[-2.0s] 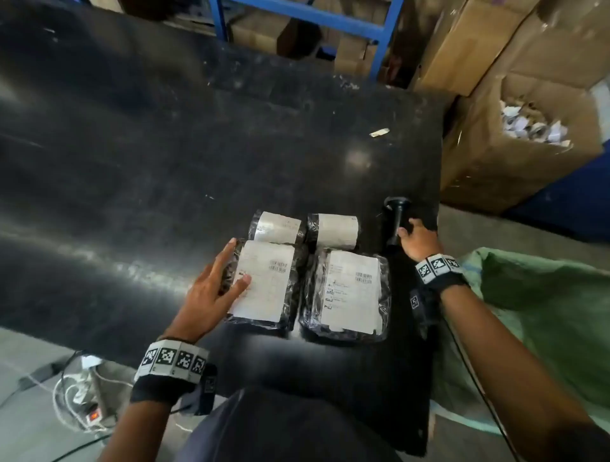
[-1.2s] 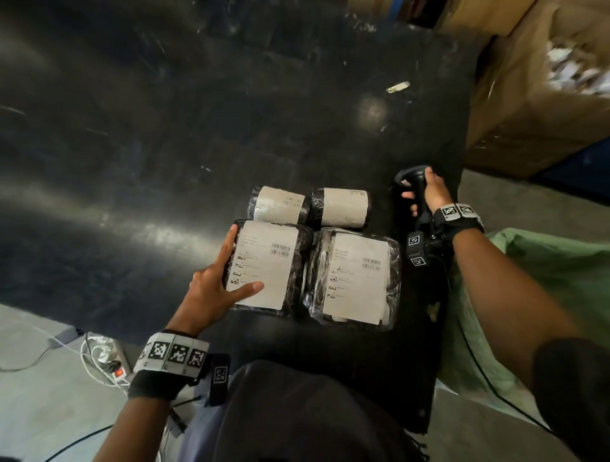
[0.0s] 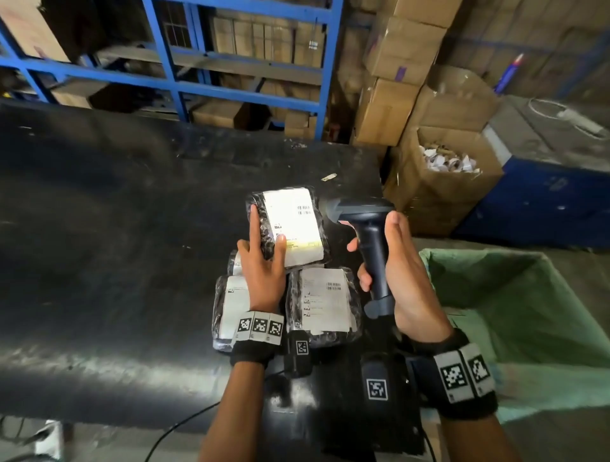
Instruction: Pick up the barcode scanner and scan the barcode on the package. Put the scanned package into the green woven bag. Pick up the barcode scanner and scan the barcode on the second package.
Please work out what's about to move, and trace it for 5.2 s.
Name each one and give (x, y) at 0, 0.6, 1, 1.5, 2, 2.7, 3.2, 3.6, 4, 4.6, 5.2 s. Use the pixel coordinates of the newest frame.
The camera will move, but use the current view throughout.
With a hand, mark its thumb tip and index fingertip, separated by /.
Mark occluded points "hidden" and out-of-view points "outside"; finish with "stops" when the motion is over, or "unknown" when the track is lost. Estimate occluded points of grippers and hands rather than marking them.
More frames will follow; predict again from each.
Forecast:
black handheld barcode scanner: (371, 246) (377, 241) (370, 235) (390, 284) (367, 361) (371, 369) stops
flat black package with white label: (289, 227) (299, 223) (296, 220) (297, 218) (313, 250) (414, 260) (490, 306) (427, 311) (421, 325) (438, 311) (438, 311)
left hand: (282, 237)/(250, 211) (290, 231)/(260, 204) (286, 228)/(256, 201) (288, 226)/(262, 200) (302, 255)/(283, 230) (397, 263)/(380, 234) (458, 320)/(437, 291) (450, 333)/(436, 298) (449, 331)/(434, 299) (324, 308)/(300, 275) (331, 321)/(300, 283)
right hand: (392, 212)/(369, 213) (398, 207)/(375, 207) (390, 202)/(369, 201) (401, 268)/(399, 262) (376, 346)/(391, 337) (436, 270)/(443, 245) (504, 294)/(497, 282) (439, 304)/(437, 294) (427, 318)/(431, 306) (403, 302)/(401, 296) (371, 353)/(381, 339)

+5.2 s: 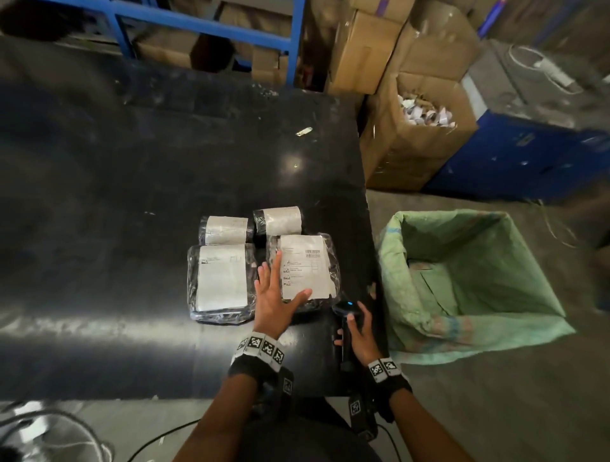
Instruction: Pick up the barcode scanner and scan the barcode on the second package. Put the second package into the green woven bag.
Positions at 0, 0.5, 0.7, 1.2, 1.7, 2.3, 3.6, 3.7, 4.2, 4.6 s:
black handheld barcode scanner: (346, 327) (354, 318) (361, 314) (394, 261) (386, 250) (356, 307) (337, 303) stops
flat black package with white label: (304, 268) (310, 261) (310, 261) (324, 245) (321, 232) (297, 235) (455, 250) (458, 260) (436, 267) (430, 276)
left hand: (310, 289)/(278, 253) (321, 281)/(294, 237) (310, 265)/(288, 243) (319, 252)/(302, 225) (316, 240)/(299, 213) (290, 243)/(271, 217) (426, 258)/(406, 232) (422, 268)/(405, 240) (410, 272)/(402, 245) (408, 274)/(399, 244)
right hand: (348, 315)/(357, 301) (356, 298)/(357, 292) (368, 293)/(365, 288) (415, 233)/(402, 219) (407, 220)/(392, 208) (354, 283)/(360, 278) (471, 248)/(470, 228) (469, 253)/(466, 235) (448, 268)/(448, 253) (441, 280)/(442, 262)

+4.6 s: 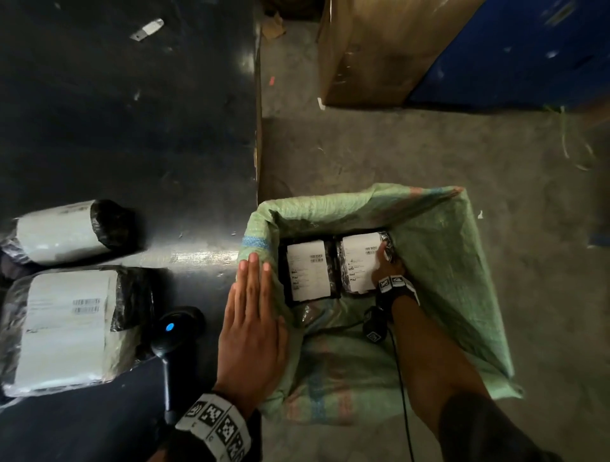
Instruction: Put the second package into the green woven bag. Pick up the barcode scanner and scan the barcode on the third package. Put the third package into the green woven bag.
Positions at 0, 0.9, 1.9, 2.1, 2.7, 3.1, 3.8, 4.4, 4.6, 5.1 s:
black handheld barcode scanner: (176, 357) (176, 357) (182, 351) (152, 373) outside outside (195, 341) (192, 346) stops
flat black package with white label: outside outside outside outside outside outside outside (53, 354) (151, 343) (347, 294)
left hand: (277, 317)/(262, 270) outside outside outside outside outside outside outside (100, 364)/(70, 299) (278, 320)/(262, 273)
right hand: (377, 268)/(384, 240) (126, 376)/(167, 323) (140, 351)/(162, 327) (98, 389)/(114, 355) unknown

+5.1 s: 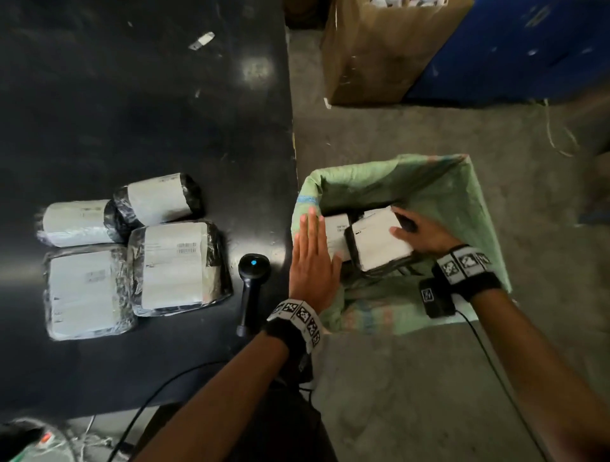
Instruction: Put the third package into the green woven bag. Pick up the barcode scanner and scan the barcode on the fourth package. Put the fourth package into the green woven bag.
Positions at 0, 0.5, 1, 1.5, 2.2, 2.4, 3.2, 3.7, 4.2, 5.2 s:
black handheld barcode scanner: (251, 289) (251, 289) (251, 289) (251, 289) (268, 288) (278, 284) (240, 291) (261, 287) (254, 287) (255, 284)
flat black package with white label: (378, 240) (333, 233) (345, 238) stops
flat black package with white label: (177, 266) (177, 266) (177, 266) (177, 266) (181, 263) (184, 263) (165, 256) (154, 261) (143, 261) (370, 234)
left hand: (333, 252)/(319, 218) (326, 252)/(312, 221) (244, 239)/(235, 210) (168, 293)/(132, 250) (197, 289)/(143, 243) (197, 280)/(140, 245) (151, 269)/(109, 237) (141, 271)/(97, 240) (127, 277)/(79, 247) (331, 240)/(311, 206)
right hand: (391, 230)/(391, 209) (344, 234)/(351, 212) (352, 195)/(358, 186) (237, 276)/(266, 247) (246, 280)/(267, 262) (260, 270)/(272, 259) (223, 273)/(218, 235) (232, 277)/(249, 261) (243, 277)/(259, 258) (392, 232)/(390, 204)

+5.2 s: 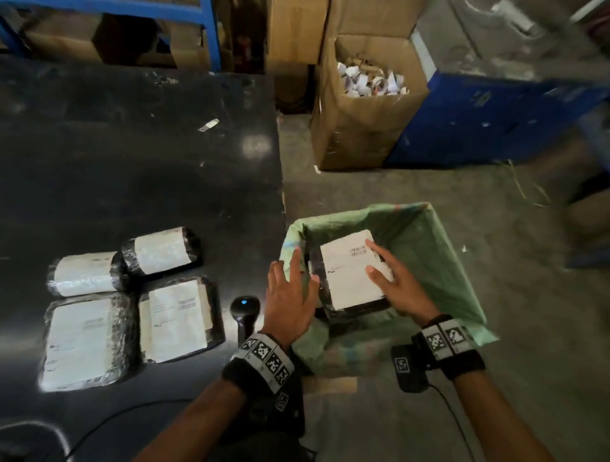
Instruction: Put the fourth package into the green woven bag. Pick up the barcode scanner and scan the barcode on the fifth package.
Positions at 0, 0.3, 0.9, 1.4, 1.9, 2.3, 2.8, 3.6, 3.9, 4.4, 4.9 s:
black handheld barcode scanner: (245, 321) (245, 321) (245, 321) (245, 321) (245, 321) (247, 329) (247, 328) (169, 312) (171, 308) (180, 305) (247, 326)
flat black package with white label: (352, 272) (393, 277) (377, 275) (382, 272) stops
flat black package with white label: (88, 341) (88, 341) (88, 341) (88, 341) (88, 341) (88, 341) (89, 331) (78, 292) (95, 288) stops
left hand: (314, 276)/(296, 247) (327, 288)/(307, 259) (322, 292)/(306, 261) (259, 274)/(256, 252) (84, 364)/(41, 332) (95, 369)/(57, 330) (93, 348)/(55, 319) (76, 308)/(29, 284) (92, 304)/(52, 279) (91, 297)/(51, 271) (92, 298)/(58, 273)
right hand: (369, 268)/(366, 244) (401, 267)/(399, 252) (387, 281)/(385, 260) (329, 239)/(327, 226) (228, 324)/(258, 293) (236, 323)/(254, 302) (236, 308)/(250, 300) (150, 280)/(157, 265) (146, 277)/(159, 265) (165, 270)/(163, 265) (236, 301)/(246, 297)

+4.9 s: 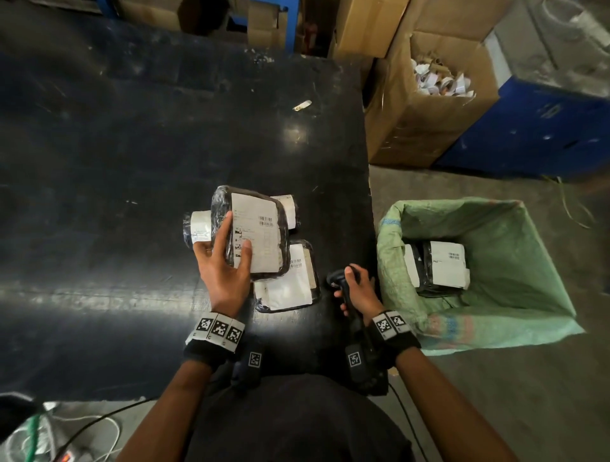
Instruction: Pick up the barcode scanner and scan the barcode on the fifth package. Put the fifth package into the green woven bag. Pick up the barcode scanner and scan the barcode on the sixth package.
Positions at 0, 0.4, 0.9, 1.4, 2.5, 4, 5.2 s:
black handheld barcode scanner: (345, 291) (339, 292) (339, 292) (339, 292) (339, 292) (366, 269) (342, 291)
flat black package with white label: (253, 232) (270, 232) (357, 228) (467, 265) (414, 260) stops
flat black package with white label: (286, 280) (286, 280) (286, 280) (286, 280) (286, 280) (298, 266) (287, 258)
left hand: (249, 242)/(228, 216) (262, 241)/(238, 212) (344, 233)/(325, 202) (427, 259)/(406, 232) (333, 261)/(316, 238) (295, 270)/(274, 248) (286, 266)/(261, 241)
right hand: (347, 266)/(348, 264) (348, 262)/(363, 247) (375, 239)/(386, 213) (483, 263)/(484, 242) (426, 217)/(424, 207) (375, 239)/(364, 235) (345, 264)/(349, 259)

